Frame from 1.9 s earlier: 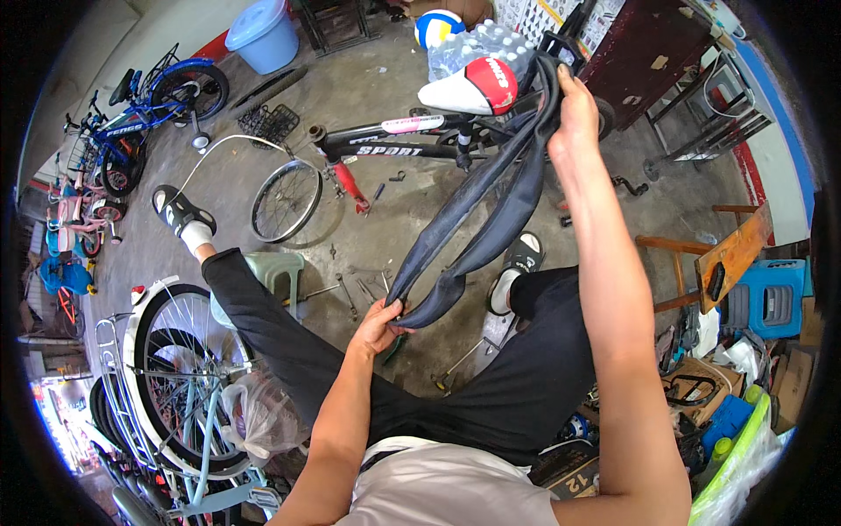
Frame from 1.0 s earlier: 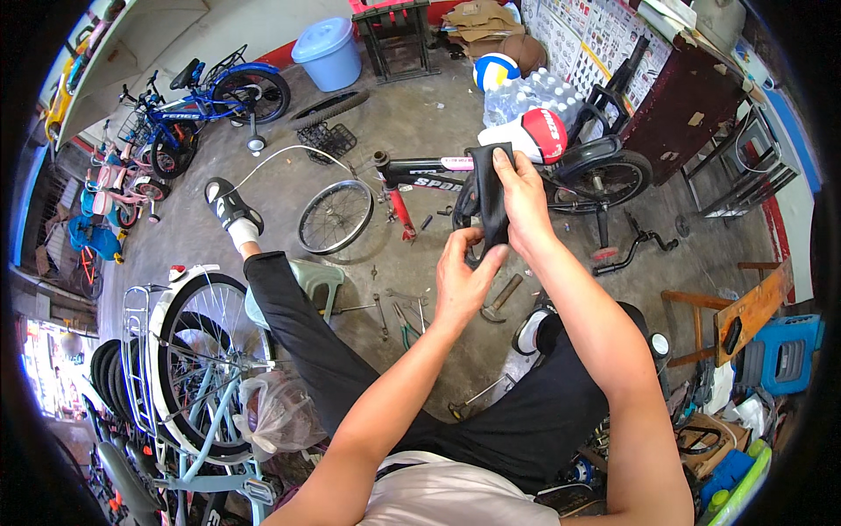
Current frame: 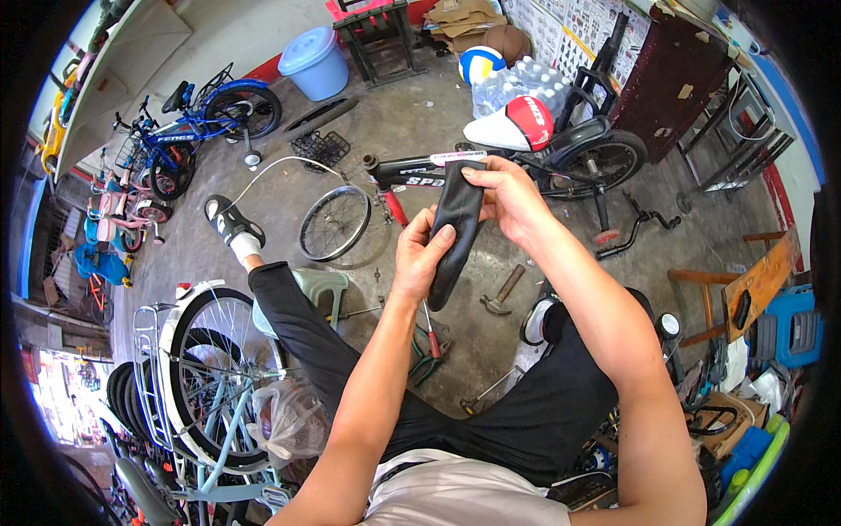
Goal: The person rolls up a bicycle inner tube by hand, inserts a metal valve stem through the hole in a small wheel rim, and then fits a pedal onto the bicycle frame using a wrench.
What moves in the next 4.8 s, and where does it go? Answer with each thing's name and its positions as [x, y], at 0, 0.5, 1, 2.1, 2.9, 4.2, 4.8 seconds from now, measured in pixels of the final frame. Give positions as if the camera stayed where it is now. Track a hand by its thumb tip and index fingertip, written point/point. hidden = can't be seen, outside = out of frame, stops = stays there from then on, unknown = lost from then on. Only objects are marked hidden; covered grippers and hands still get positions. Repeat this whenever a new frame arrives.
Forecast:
black rubber bicycle inner tube: [455, 226] [462, 246] [444, 260] [440, 246] [430, 209] [450, 234] [439, 217]
left hand: [451, 228]/[448, 234] [454, 216]/[462, 212] [436, 211]/[448, 207] [435, 206]/[445, 212] [432, 206]/[417, 201] [468, 253]/[438, 223] [424, 214]/[456, 209]
right hand: [467, 169]/[465, 170] [481, 164]/[477, 152] [473, 204]/[462, 184] [449, 204]/[434, 203] [444, 204]/[431, 203] [488, 184]/[473, 174] [483, 205]/[472, 196]

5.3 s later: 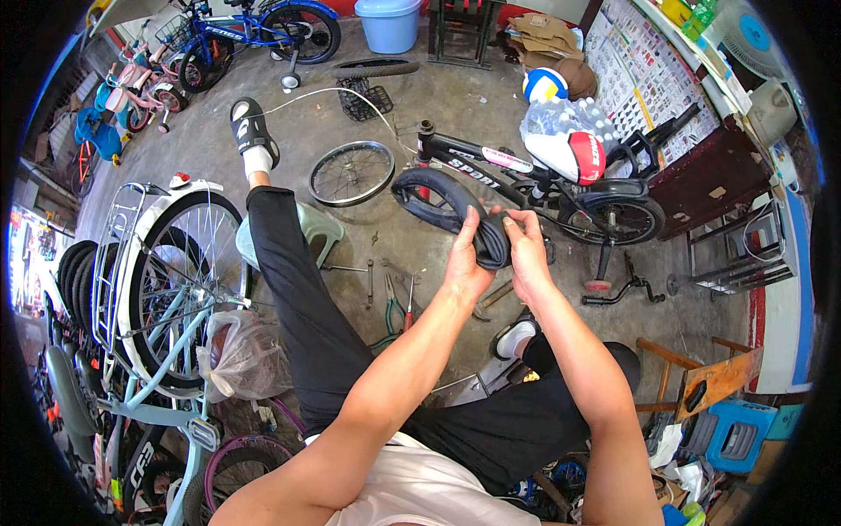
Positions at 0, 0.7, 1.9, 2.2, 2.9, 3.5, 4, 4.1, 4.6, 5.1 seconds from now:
black rubber bicycle inner tube: [457, 214] [450, 216] [417, 229] [465, 235] [453, 239] [463, 265] [449, 266] [449, 271] [441, 279] [444, 269]
left hand: [469, 210]/[485, 205] [463, 202]/[484, 206] [464, 218]/[466, 244] [459, 248]/[470, 262] [457, 261]/[454, 256] [462, 288]/[457, 281] [442, 283]/[446, 280] [443, 281]/[448, 280] [437, 266]/[448, 258] [425, 252]/[439, 247]
right hand: [508, 219]/[504, 215] [494, 242]/[492, 221] [470, 281]/[482, 259] [477, 264]/[477, 257] [477, 243]/[458, 267] [465, 258]/[445, 270] [474, 279]/[473, 230] [468, 288]/[462, 236] [452, 277]/[446, 256] [465, 266]/[468, 256]

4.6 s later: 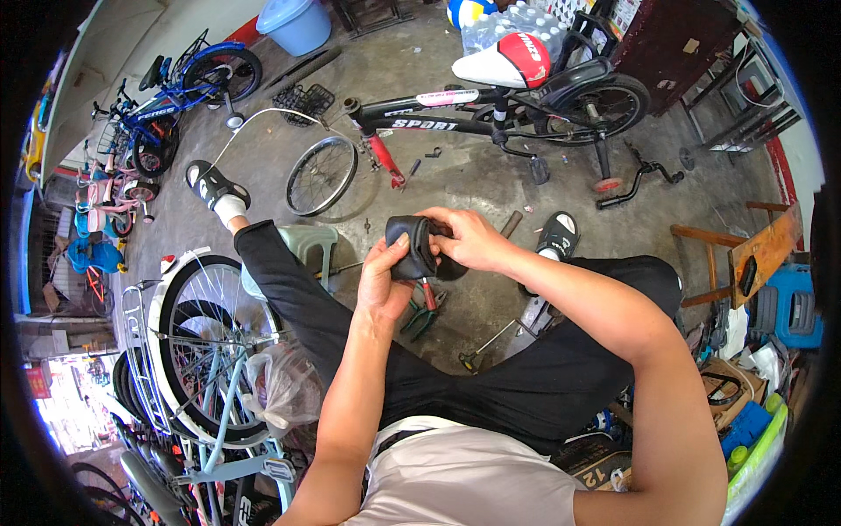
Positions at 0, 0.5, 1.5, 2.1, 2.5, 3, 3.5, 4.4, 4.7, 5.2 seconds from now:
black rubber bicycle inner tube: [418, 247] [422, 235] [431, 236] [427, 241] [420, 230] [436, 247] [422, 249] [421, 242] [441, 257] [453, 248]
left hand: [404, 238]/[415, 224] [394, 227]/[409, 215] [405, 203]/[417, 200] [415, 218]/[415, 210] [419, 208]/[409, 198] [425, 215]/[420, 206] [411, 212]/[394, 209] [419, 253]/[421, 237] [458, 311]/[459, 283] [463, 321]/[450, 282]
right hand: [430, 241]/[417, 222] [440, 224]/[441, 212] [431, 237]/[439, 221] [427, 246]/[432, 228] [424, 226]/[436, 215] [428, 255]/[429, 251] [429, 255]/[427, 261] [456, 259]/[439, 247] [441, 246]/[436, 238] [437, 238]/[445, 223]

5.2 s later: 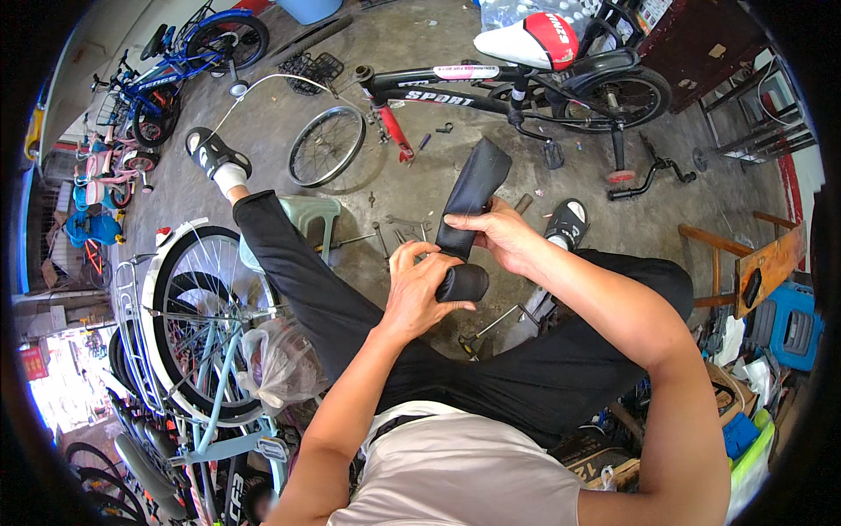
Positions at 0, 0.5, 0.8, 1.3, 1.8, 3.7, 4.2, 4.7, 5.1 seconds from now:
black rubber bicycle inner tube: [464, 230] [439, 222] [433, 212] [435, 221] [435, 222] [437, 205] [444, 183] [420, 215] [422, 250]
left hand: [470, 307]/[459, 266] [445, 267]/[434, 243] [428, 252]/[419, 221] [433, 264]/[420, 236] [434, 249]/[423, 227] [436, 231]/[410, 208] [457, 228]/[441, 223] [416, 222]/[419, 211] [398, 247]/[418, 235]
right hand: [448, 218]/[456, 202] [439, 220]/[450, 205] [442, 207]/[446, 203] [443, 205]/[440, 210] [442, 211]/[438, 212] [446, 207]/[432, 205] [430, 187]/[440, 199] [450, 185]/[457, 191] [450, 219]/[440, 193]

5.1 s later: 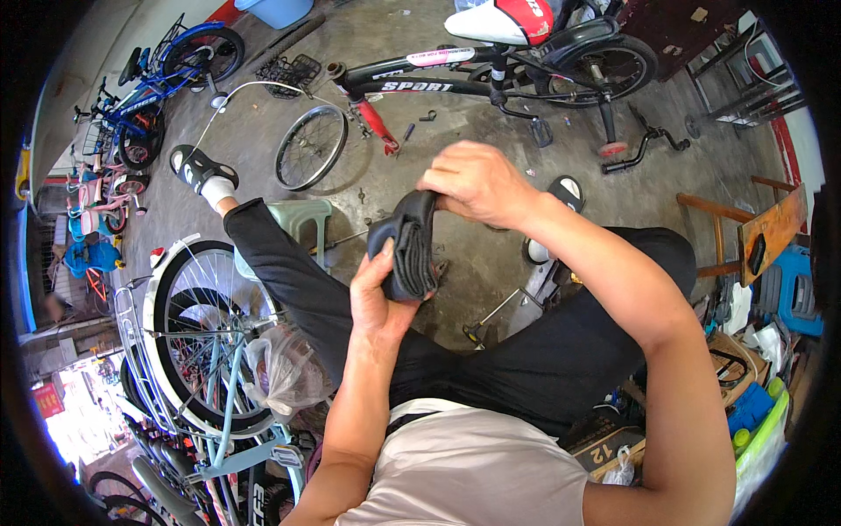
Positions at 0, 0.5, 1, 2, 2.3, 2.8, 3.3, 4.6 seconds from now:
black rubber bicycle inner tube: [409, 245] [413, 224] [422, 226] [391, 227] [391, 224] [388, 233] [388, 240] [393, 234]
left hand: [383, 245]/[403, 229] [375, 221]/[392, 205] [396, 219]/[409, 207] [368, 228]/[382, 204] [364, 228]/[374, 202] [358, 246]/[380, 211] [364, 254]/[379, 217] [358, 237]/[385, 206]
right hand: [435, 210]/[421, 184] [431, 202]/[435, 201] [436, 200]/[436, 203] [411, 246]/[407, 206] [418, 212]/[411, 198] [420, 220]/[423, 210] [419, 232]/[422, 224] [419, 212]/[416, 207]

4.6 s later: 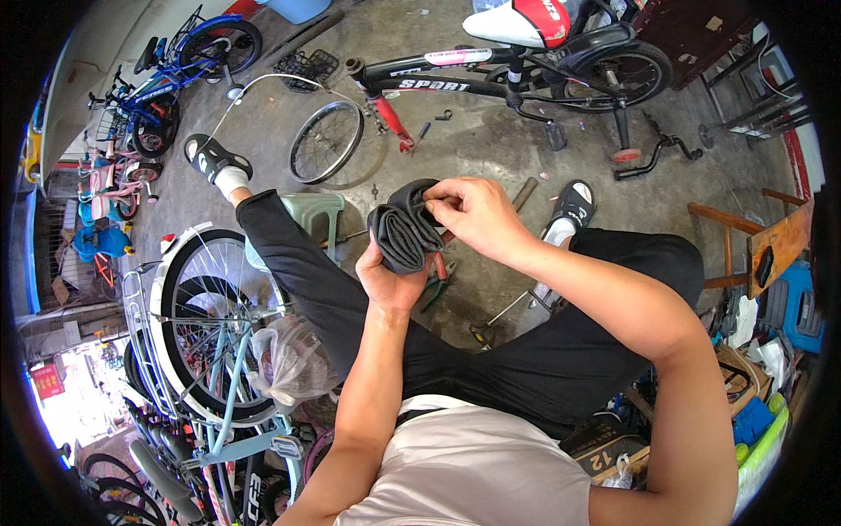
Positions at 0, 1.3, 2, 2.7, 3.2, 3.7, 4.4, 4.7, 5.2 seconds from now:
black rubber bicycle inner tube: [406, 229] [407, 227] [435, 227] [348, 180] [285, 181] [293, 174] [325, 168] [347, 174] [372, 173]
left hand: [371, 229]/[399, 201] [382, 236]/[396, 207] [425, 224]/[437, 209] [331, 172]/[342, 166] [268, 186]/[281, 173] [271, 185]/[284, 167] [307, 167]/[320, 154] [322, 170]/[336, 157] [347, 167]/[369, 156]
right hand: [433, 207]/[430, 203] [409, 273]/[423, 195] [442, 241]/[444, 215] [360, 180]/[367, 173] [383, 209]/[376, 203] [378, 208]/[379, 205] [397, 160]/[399, 155] [419, 157]/[423, 152] [407, 182]/[404, 176]

